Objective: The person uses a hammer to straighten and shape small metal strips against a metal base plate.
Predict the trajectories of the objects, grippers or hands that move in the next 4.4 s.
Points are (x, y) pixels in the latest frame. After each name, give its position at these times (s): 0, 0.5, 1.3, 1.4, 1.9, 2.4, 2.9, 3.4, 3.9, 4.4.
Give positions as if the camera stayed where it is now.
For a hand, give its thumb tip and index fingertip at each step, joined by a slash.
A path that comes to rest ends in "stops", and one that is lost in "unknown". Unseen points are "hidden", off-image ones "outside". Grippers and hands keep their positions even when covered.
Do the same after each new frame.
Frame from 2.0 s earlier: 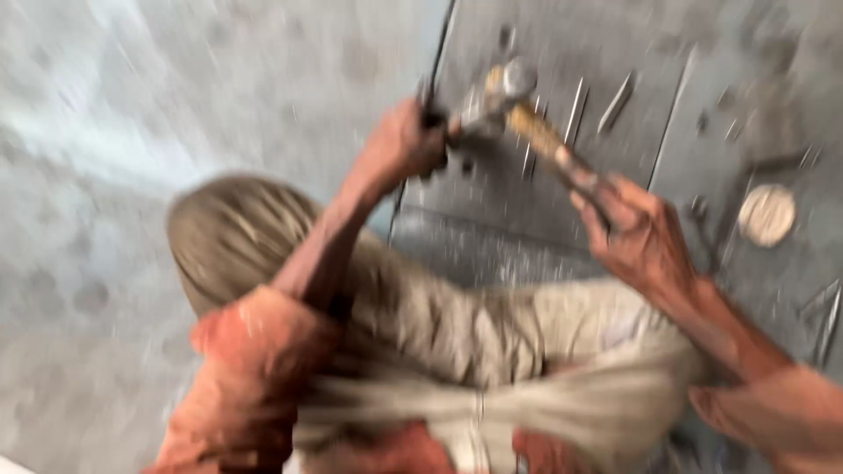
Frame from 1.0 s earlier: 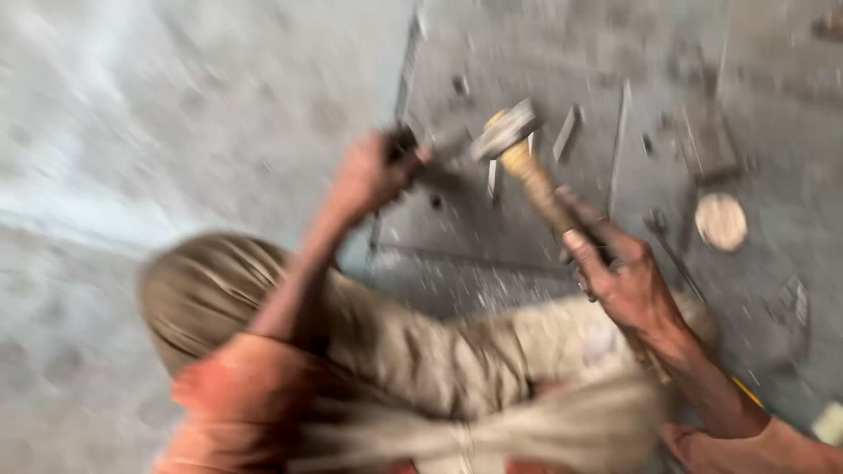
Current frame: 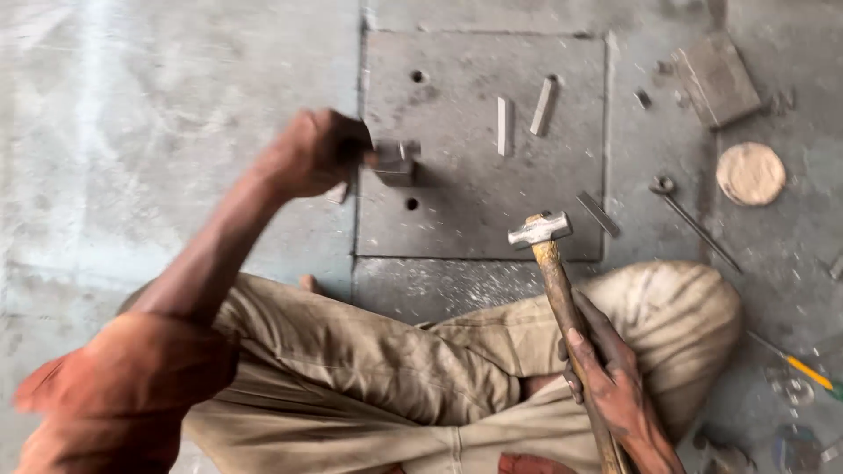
wooden-handled hammer: (558, 290) (493, 198) (527, 164) (534, 147) (525, 243) (481, 184) (513, 209) (554, 160) (491, 271) (491, 271)
small metal strip: (393, 151) (381, 156) (374, 149) (377, 147) (368, 142) (376, 142) (384, 157) (386, 163) (392, 174) (437, 251)
left hand: (377, 144)/(368, 154) (379, 140)/(358, 155) (368, 150)/(357, 176) (370, 148)/(359, 175) (353, 138)/(352, 163) (367, 150)/(343, 171) (347, 180)/(362, 143) (367, 156)/(353, 187) (367, 162)/(358, 183) (427, 249)/(429, 240)
right hand: (573, 332)/(576, 292) (507, 239)/(510, 194) (553, 260)/(557, 205) (534, 244)/(540, 190) (539, 287)/(543, 242) (512, 235)/(510, 193) (528, 278)/(530, 229) (546, 264)/(557, 197) (506, 238)/(506, 206) (473, 243)/(474, 233)

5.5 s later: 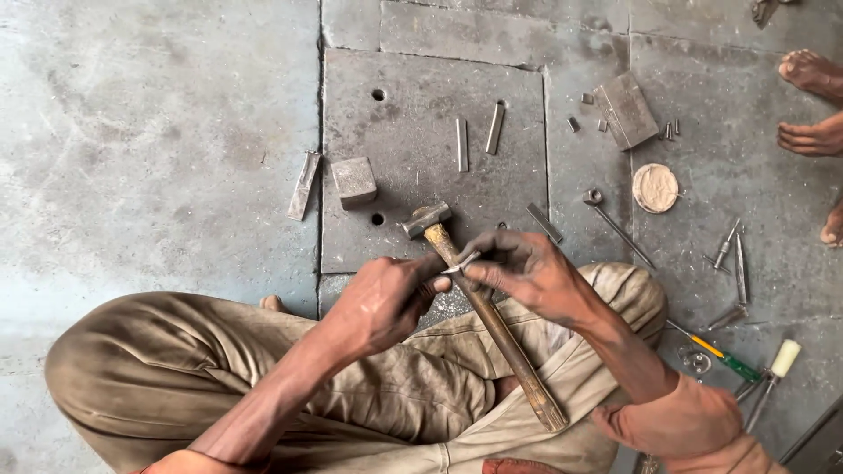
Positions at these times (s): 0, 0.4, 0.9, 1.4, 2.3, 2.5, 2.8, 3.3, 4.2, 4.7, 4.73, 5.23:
wooden-handled hammer: (477, 296) (477, 296) (477, 296) (477, 296) (477, 296) (477, 296) (477, 296) (477, 296) (477, 296) (457, 248) (459, 249) (387, 203)
small metal strip: (456, 267) (448, 271) (454, 285) (448, 279) (455, 256) (460, 274) (467, 284) (359, 184) (411, 237) (355, 154) (346, 160) (330, 209)
left hand: (440, 280)/(438, 286) (430, 271)/(433, 279) (432, 293)/(440, 288) (424, 289)/(442, 286) (442, 264)/(441, 274) (449, 275)/(449, 274) (447, 280)/(442, 285) (354, 219)/(363, 223) (413, 243)/(411, 257) (349, 192)/(349, 182) (350, 189)/(338, 185) (346, 216)/(308, 198)
right hand: (473, 275)/(465, 269) (464, 273)/(469, 263) (469, 277)/(464, 278) (468, 268)/(462, 274) (471, 246)/(473, 248) (481, 244)/(475, 260) (474, 242)/(474, 249) (533, 202)/(527, 209) (588, 25)/(573, 28) (475, 283)/(486, 261) (475, 293)/(484, 268) (468, 253)/(447, 212)

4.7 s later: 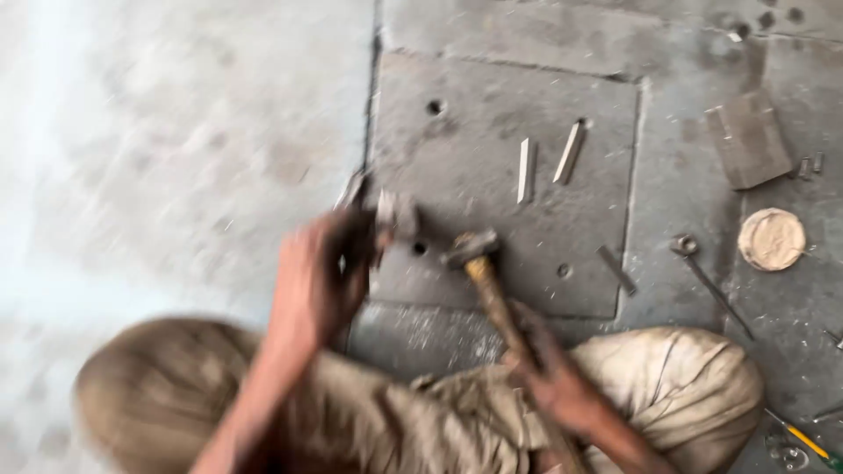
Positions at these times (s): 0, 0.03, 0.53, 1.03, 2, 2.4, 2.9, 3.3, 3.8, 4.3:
wooden-handled hammer: (498, 309) (499, 315) (366, 388) (456, 360) (466, 381) (505, 196) (442, 173) (462, 191) (474, 217) (494, 236)
small metal strip: (386, 211) (375, 211) (352, 264) (354, 272) (409, 183) (418, 178) (416, 177) (429, 195) (429, 195) (404, 203)
left hand: (377, 243)/(379, 230) (380, 234)/(367, 227) (373, 262)/(333, 234) (368, 267)/(333, 230) (413, 176)/(391, 169) (423, 185)/(380, 184) (413, 169)/(384, 166) (397, 170)/(381, 163) (331, 129)/(332, 143) (386, 172)/(381, 171)
right hand: (513, 337)/(530, 306) (512, 350)/(527, 313) (510, 341)/(490, 299) (518, 367)/(505, 317) (523, 332)/(510, 304) (522, 257)/(508, 207) (487, 215)/(467, 179) (498, 232)/(476, 195) (509, 254)/(487, 225) (539, 273)/(518, 241)

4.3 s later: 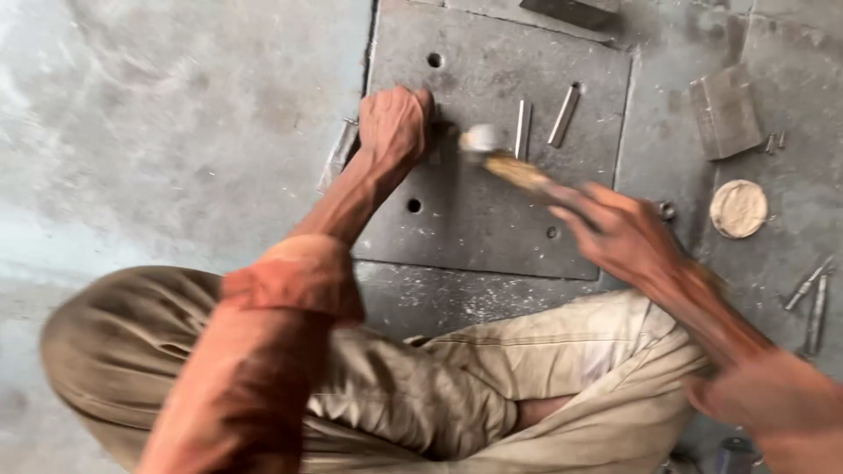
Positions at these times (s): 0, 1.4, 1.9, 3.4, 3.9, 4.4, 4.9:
wooden-handled hammer: (524, 175) (536, 111) (564, 173) (549, 111) (556, 122) (544, 156) (749, 287)
small metal strip: (436, 138) (460, 131) stops
small metal strip: (562, 116) (562, 116) (562, 116) (562, 116) (562, 116) (562, 116) (542, 123)
left hand: (417, 109)/(411, 108) (404, 24)/(403, 34) (501, 96)/(474, 73) (415, 79)/(406, 50) unknown
right hand: (566, 212)/(549, 179) (573, 162)/(561, 127) (609, 212)/(592, 182) (582, 163)/(574, 131) (587, 178)/(579, 147) (589, 200)/(572, 174) (774, 319)/(785, 278)

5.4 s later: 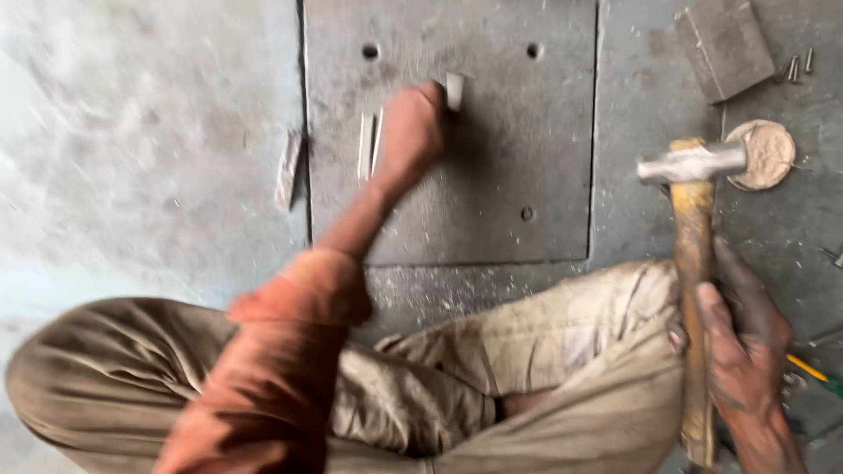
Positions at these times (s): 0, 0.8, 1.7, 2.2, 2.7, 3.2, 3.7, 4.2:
wooden-handled hammer: (693, 237) (503, 108) (542, 278) (522, 330) stops
flat steel chisel: (288, 170) (288, 170) (546, 135) (667, 118) (618, 67) stops
small metal strip: (381, 140) (381, 140) (381, 140) (381, 140) (381, 140) (349, 121) (366, 125) (363, 120)
small metal strip: (440, 127) (406, 146) (406, 146) (406, 146) (406, 146) (406, 146) (393, 184) (409, 165)
small metal strip: (454, 92) (487, 114) (487, 114) (487, 114) (460, 93) (368, 99) (402, 134) (421, 129)
left hand: (459, 106)/(450, 106) (330, 57)/(311, 76) (379, 167)/(365, 175) (364, 147)/(345, 141) (367, 174)/(358, 97) (367, 165)/(343, 90) (363, 150)/(346, 88) (382, 159)/(339, 88)
right hand: (705, 290)/(714, 244) (544, 155)/(528, 126) (568, 258)/(560, 214) (642, 147)/(663, 120) (466, 129)/(474, 74) (389, 116)/(379, 93) (400, 217)/(394, 149) (425, 215)/(413, 132)

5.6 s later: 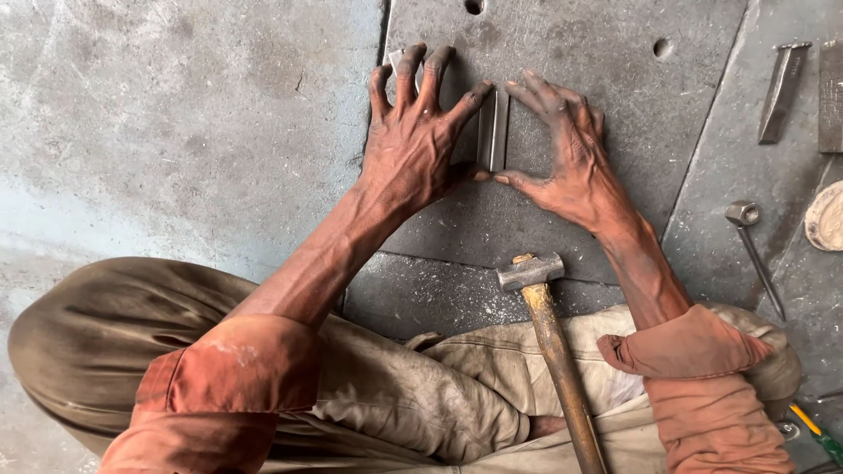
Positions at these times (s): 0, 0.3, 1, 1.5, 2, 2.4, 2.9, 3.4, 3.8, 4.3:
small metal strip: (422, 106) (422, 106) (409, 100) (430, 115) (452, 131) (452, 133) (450, 135) stops
small metal strip: hidden (418, 92) (424, 95) (443, 113) (466, 131) (466, 131) (465, 135) stops
left hand: (488, 182)/(491, 81) (412, 133)/(387, 22) (434, 147)/(401, 57) (445, 158)/(428, 68) (462, 183)/(463, 93) (462, 182)/(461, 94) (465, 185)/(459, 92) (409, 87)/(377, 1) (414, 89)/(387, 38) (413, 90)/(389, 34)
right hand: (500, 189)/(535, 79) (516, 185)/(556, 64) (497, 209)/(522, 93) (483, 194)/(515, 81) (480, 190)/(513, 75) (479, 191)/(510, 78) (479, 194)/(508, 83) (484, 216)/(506, 94) (472, 199)/(506, 89) (488, 209)/(515, 89)

